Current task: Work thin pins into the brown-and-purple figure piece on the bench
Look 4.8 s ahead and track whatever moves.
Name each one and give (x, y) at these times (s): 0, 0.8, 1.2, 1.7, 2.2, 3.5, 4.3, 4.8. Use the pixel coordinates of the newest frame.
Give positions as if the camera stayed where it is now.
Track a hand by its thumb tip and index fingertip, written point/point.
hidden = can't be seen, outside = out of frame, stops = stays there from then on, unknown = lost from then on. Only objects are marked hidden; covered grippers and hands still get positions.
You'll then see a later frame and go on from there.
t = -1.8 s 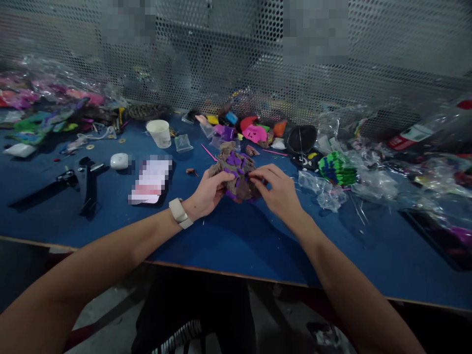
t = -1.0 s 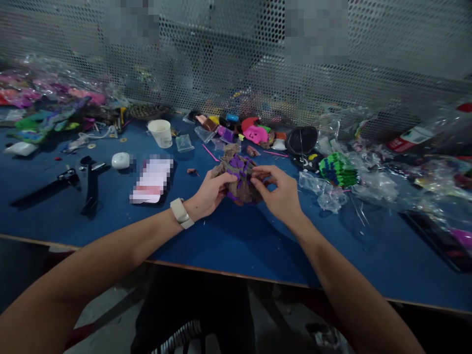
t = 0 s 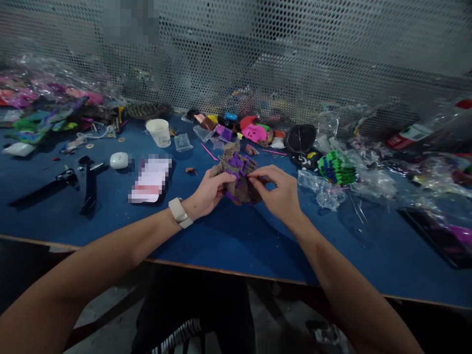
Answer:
left hand: (240, 178)/(232, 177) (242, 179)/(237, 176) (243, 179)/(237, 178) (248, 186)/(247, 181) (245, 187)/(244, 182) (245, 184)/(246, 178) (245, 185)/(243, 182) (244, 186)/(242, 183)

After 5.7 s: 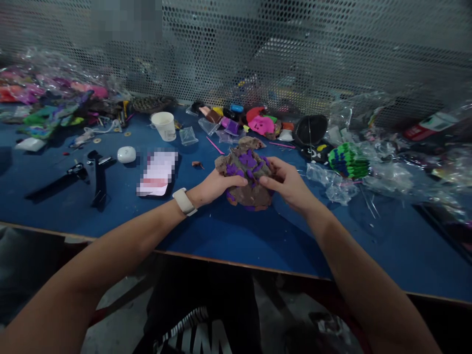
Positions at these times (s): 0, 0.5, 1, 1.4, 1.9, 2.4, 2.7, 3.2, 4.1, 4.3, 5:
brown-and-purple clay figure: (247, 176) (248, 175) (247, 175) (247, 174) (253, 166) (258, 163) (252, 171) (250, 183) (252, 164) (250, 168) (243, 189)
left hand: (251, 180)/(253, 165) (251, 177)/(252, 168) (253, 177)/(253, 167) (252, 177)/(251, 168) (218, 125)/(228, 156) (222, 150)/(222, 150) (229, 155)/(232, 152) (245, 154)/(242, 166) (230, 141)/(231, 152) (226, 141)/(224, 150) (225, 151)/(230, 152)
right hand: (258, 176)/(255, 162) (254, 182)/(252, 162) (253, 187)/(253, 161) (252, 187)/(254, 161) (256, 174)/(264, 154) (258, 168)/(270, 153) (250, 174)/(262, 167) (251, 171)/(256, 163) (251, 175)/(257, 161) (253, 175)/(256, 160) (251, 175)/(257, 179)

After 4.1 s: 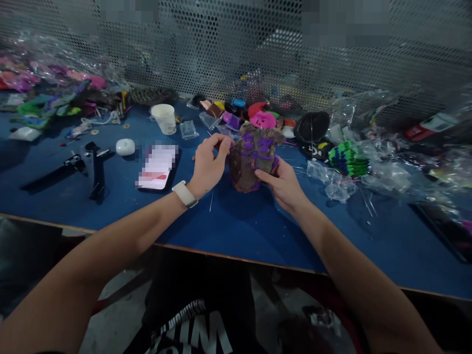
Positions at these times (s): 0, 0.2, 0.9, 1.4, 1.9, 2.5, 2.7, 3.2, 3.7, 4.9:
brown-and-purple clay figure: (253, 159) (251, 163) (243, 185) (244, 186) (245, 191) (245, 192) (246, 193) (246, 190) stops
left hand: (232, 135)/(232, 147) (228, 135)/(226, 144) (226, 146)/(231, 147) (240, 156)/(238, 156) (260, 178)/(242, 182) (249, 177)/(256, 170) (251, 177)/(254, 177) (253, 173)/(258, 173) (241, 165)/(246, 157) (235, 165)/(248, 158)
right hand: (253, 170)/(258, 156) (254, 170)/(257, 156) (252, 171)/(257, 176) (241, 182)/(243, 160) (248, 177)/(246, 176) (251, 171)/(254, 176) (246, 175)/(252, 182) (259, 164)/(260, 168) (257, 171)/(255, 165) (256, 161)/(254, 161)

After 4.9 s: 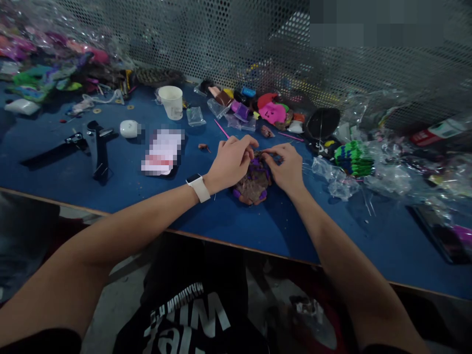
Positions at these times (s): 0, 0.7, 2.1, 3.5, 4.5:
left hand: (242, 155)/(256, 150) (238, 155)/(255, 152) (240, 156)/(256, 154) (241, 148)/(242, 148) (268, 164)/(262, 168)
right hand: (263, 153)/(260, 154) (270, 150)/(266, 151) (263, 156)/(255, 156) (256, 160)/(255, 149) (256, 165)/(255, 165)

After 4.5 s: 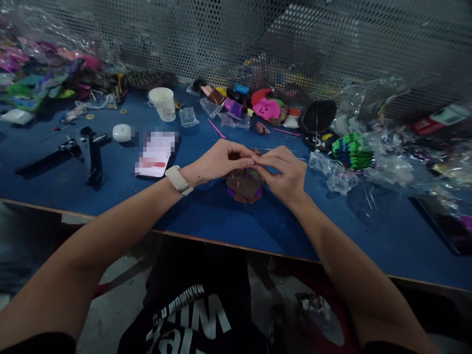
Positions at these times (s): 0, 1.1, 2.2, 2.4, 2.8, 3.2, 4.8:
left hand: (261, 161)/(256, 165) (253, 159)/(257, 160) (251, 149)/(251, 146) (254, 154)/(251, 154) (247, 151)/(255, 152) (240, 143)/(241, 147) (216, 149)/(217, 149)
right hand: (250, 163)/(249, 163) (254, 160)/(258, 160) (258, 157)/(256, 143) (251, 163)/(250, 150) (268, 151)/(263, 154) (289, 134)/(279, 135) (253, 96)/(244, 121)

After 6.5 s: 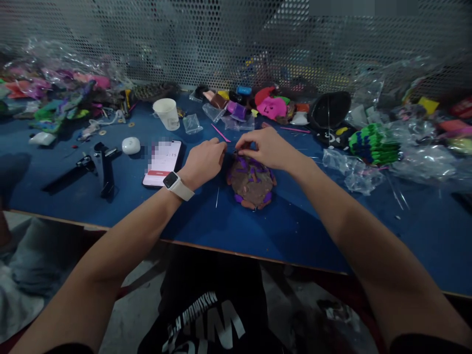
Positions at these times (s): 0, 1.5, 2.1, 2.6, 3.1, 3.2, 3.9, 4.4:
left hand: (220, 153)/(224, 155) (227, 155)/(233, 155) (235, 152)/(237, 154) (238, 154)/(242, 155) (227, 160)/(243, 156) (227, 162)/(243, 157) (220, 159)/(223, 161) (239, 139)/(233, 146)
right hand: (234, 157)/(235, 154) (241, 152)/(237, 154) (243, 153)/(242, 152) (256, 158)/(259, 155) (253, 152)/(251, 153) (252, 153)/(246, 156) (240, 155)/(233, 156) (234, 152)/(228, 144)

